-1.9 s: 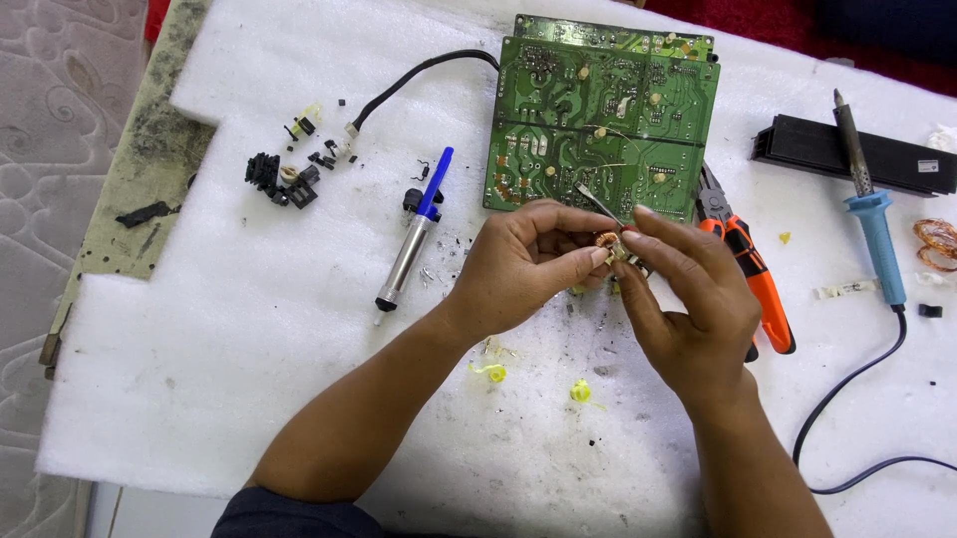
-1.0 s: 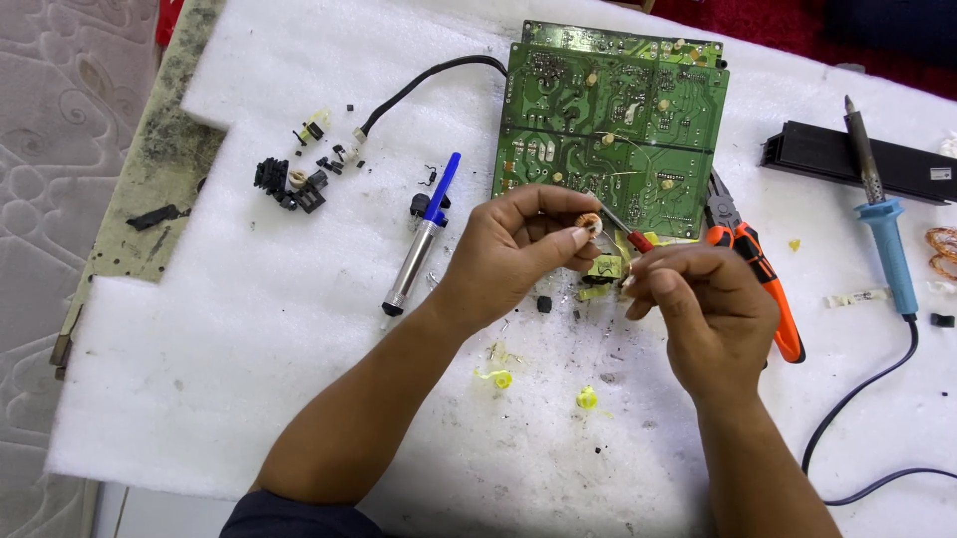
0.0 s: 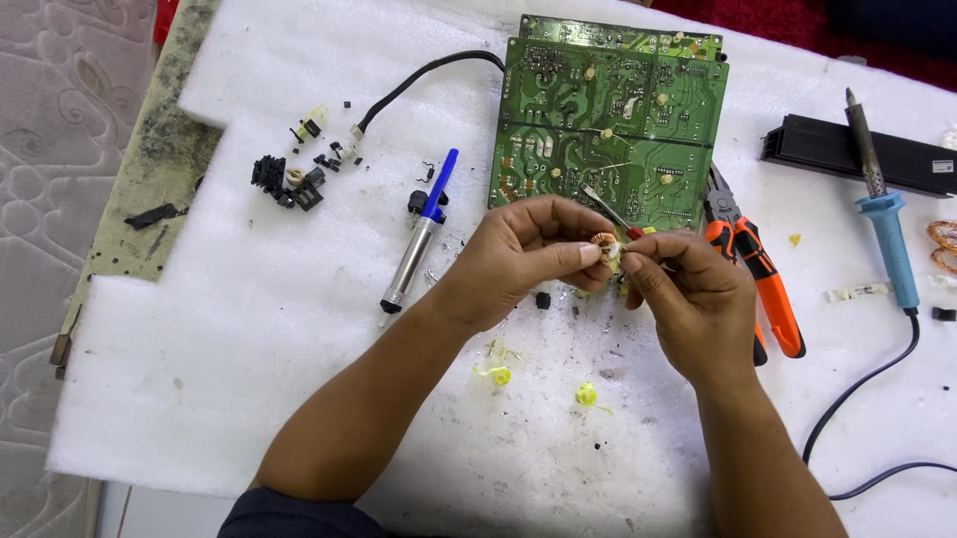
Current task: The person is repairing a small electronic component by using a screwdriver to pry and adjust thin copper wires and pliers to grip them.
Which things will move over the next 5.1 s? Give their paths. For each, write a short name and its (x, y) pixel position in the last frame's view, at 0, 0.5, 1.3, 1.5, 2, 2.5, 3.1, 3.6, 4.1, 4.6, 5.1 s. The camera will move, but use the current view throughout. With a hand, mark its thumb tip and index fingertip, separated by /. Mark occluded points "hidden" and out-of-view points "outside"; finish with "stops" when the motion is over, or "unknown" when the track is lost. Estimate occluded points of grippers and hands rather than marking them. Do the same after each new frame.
small white ring coil wound with copper wire: (606, 247) (612, 248) (609, 248) (614, 257) (614, 255) (606, 243) (601, 235) (610, 241) (620, 251) (619, 249) (601, 226)
left hand: (596, 251)/(608, 227) (606, 255)/(617, 224) (598, 251)/(617, 227) (607, 262)/(622, 235) (607, 261)/(625, 234) (604, 245)/(612, 217) (595, 237)/(608, 206) (600, 253)/(618, 214) (609, 265)/(628, 225) (609, 263)/(626, 225) (596, 233)/(607, 200)
right hand: (630, 260)/(631, 252) (616, 261)/(632, 252) (625, 256)/(629, 248) (621, 261)/(625, 254) (617, 260)/(618, 262) (606, 269)/(615, 267) (621, 261)/(614, 247) (616, 272)/(614, 243) (632, 259)/(629, 251) (620, 266)/(624, 256) (593, 316)/(609, 333)

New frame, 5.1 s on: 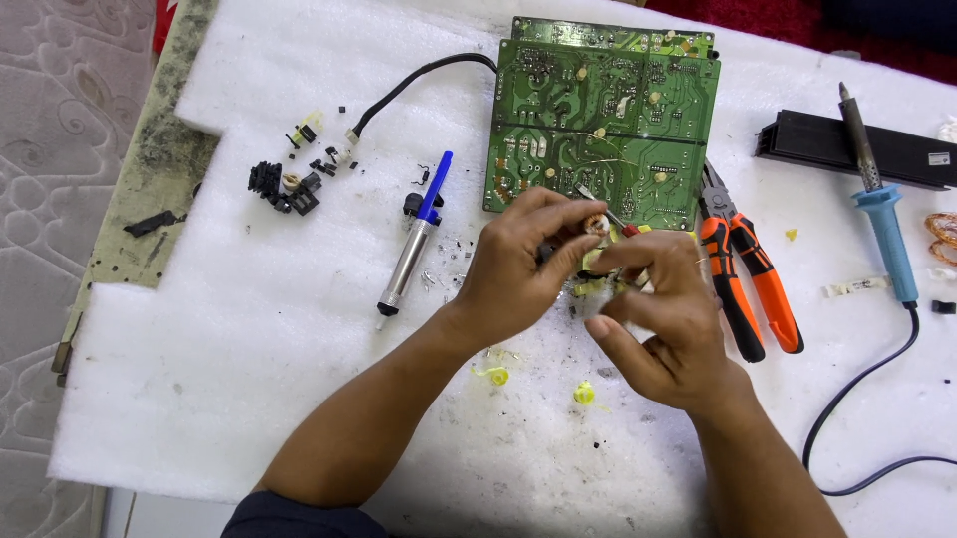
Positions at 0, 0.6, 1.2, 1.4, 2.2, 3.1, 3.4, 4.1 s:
small white ring coil wound with copper wire: (597, 226) (605, 225) (605, 223) (621, 244) (582, 204) (615, 246) (607, 241) (594, 213)
left hand: (592, 232)/(602, 200) (598, 237)/(610, 196) (598, 236)/(610, 196) (617, 257)/(629, 218) (575, 217)/(582, 183) (614, 255)/(624, 222) (605, 247)/(615, 216) (583, 226)/(596, 193)
right hand: (589, 315)/(606, 332) (624, 262)/(625, 243) (620, 258)/(623, 247) (623, 255)/(626, 243) (606, 264)/(610, 303) (622, 254)/(625, 258) (619, 254)/(635, 243) (607, 260)/(615, 238)

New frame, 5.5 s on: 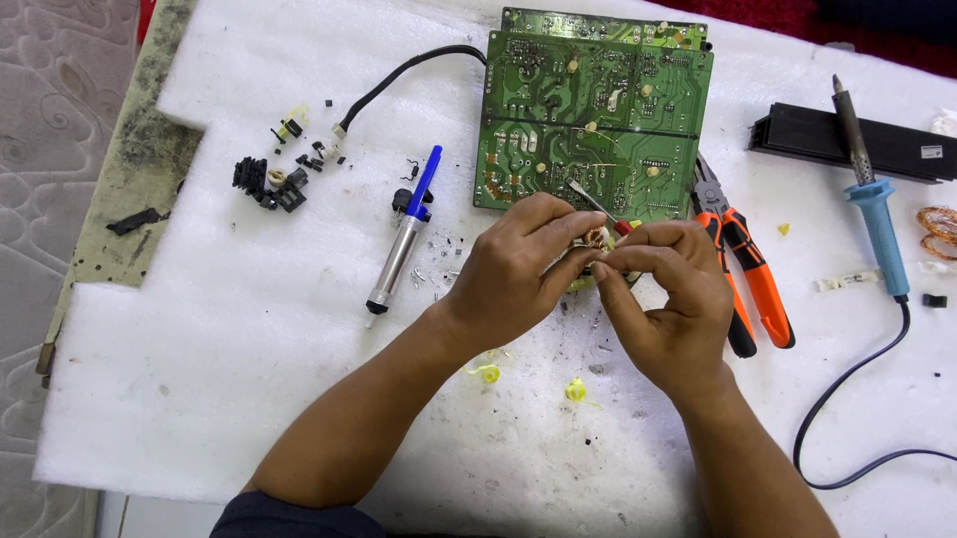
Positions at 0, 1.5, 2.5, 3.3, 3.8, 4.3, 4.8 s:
small white ring coil wound with copper wire: (594, 238) (592, 236) (587, 216) (603, 242) (605, 243) (598, 233) (532, 161)
left hand: (594, 247)/(601, 218) (595, 245)/(602, 214) (580, 230)/(590, 198) (599, 256)/(609, 220) (600, 256)/(613, 220) (596, 242)/(604, 211) (530, 176)/(531, 149)
right hand: (596, 260)/(607, 259) (603, 261)/(618, 246) (602, 256)/(613, 220) (611, 254)/(610, 243) (613, 250)/(616, 240) (614, 242)/(620, 233) (597, 327)/(558, 367)

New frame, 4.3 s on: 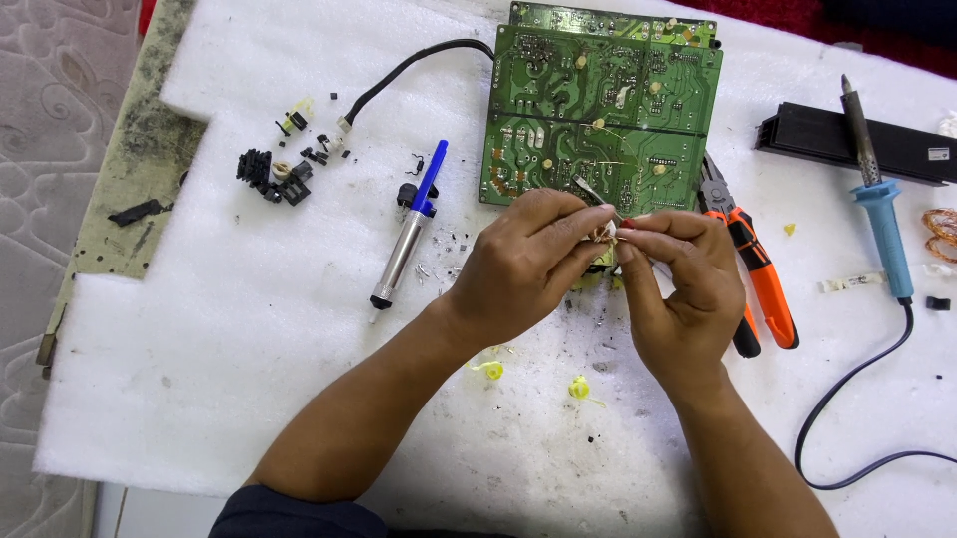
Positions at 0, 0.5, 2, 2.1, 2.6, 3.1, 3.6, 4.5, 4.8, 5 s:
small white ring coil wound with copper wire: (604, 232) (539, 158) (616, 248) (616, 249) (608, 243) (617, 250) (626, 257) (618, 249) (619, 247) (614, 238)
left hand: (602, 240)/(611, 210) (537, 173)/(538, 146) (614, 262)/(623, 224) (616, 263)/(623, 227) (604, 253)/(617, 224) (610, 256)/(629, 246) (631, 286)/(629, 238) (622, 267)/(621, 224) (610, 247)/(620, 227) (610, 233)/(618, 220)
right hand: (620, 241)/(626, 231) (603, 326)/(562, 365) (627, 258)/(633, 248) (626, 257)/(630, 249) (618, 261)/(620, 230) (629, 259)/(628, 242) (628, 248)/(627, 224) (617, 250)/(637, 233) (615, 248)/(633, 233) (611, 251)/(629, 232)

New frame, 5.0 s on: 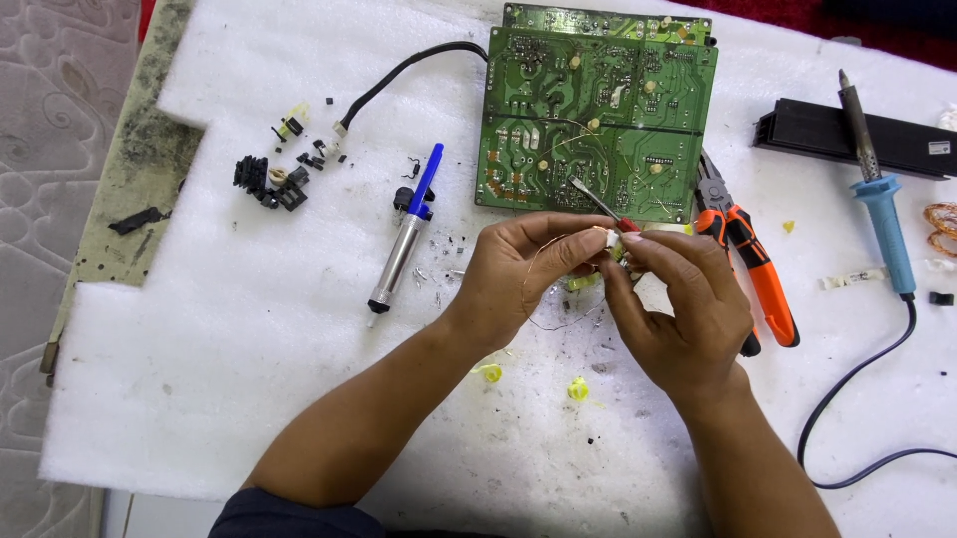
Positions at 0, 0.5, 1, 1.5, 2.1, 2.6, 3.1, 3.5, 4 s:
small white ring coil wound with copper wire: (610, 239) (610, 246) (610, 254) (607, 252) (617, 259) (616, 258) (606, 254) (599, 269) (613, 266)
left hand: (605, 234)/(614, 220) (602, 239)/(603, 229) (609, 267)/(620, 235) (595, 250)/(609, 236) (603, 262)/(626, 249) (612, 270)/(612, 243) (603, 267)/(607, 224) (602, 276)/(616, 243) (601, 269)/(631, 239)
right hand: (608, 252)/(625, 233) (609, 263)/(617, 233) (616, 270)/(620, 236) (611, 265)/(615, 238) (607, 265)/(619, 229) (604, 265)/(619, 234) (632, 262)/(622, 248) (617, 262)/(615, 267) (645, 268)/(647, 264)

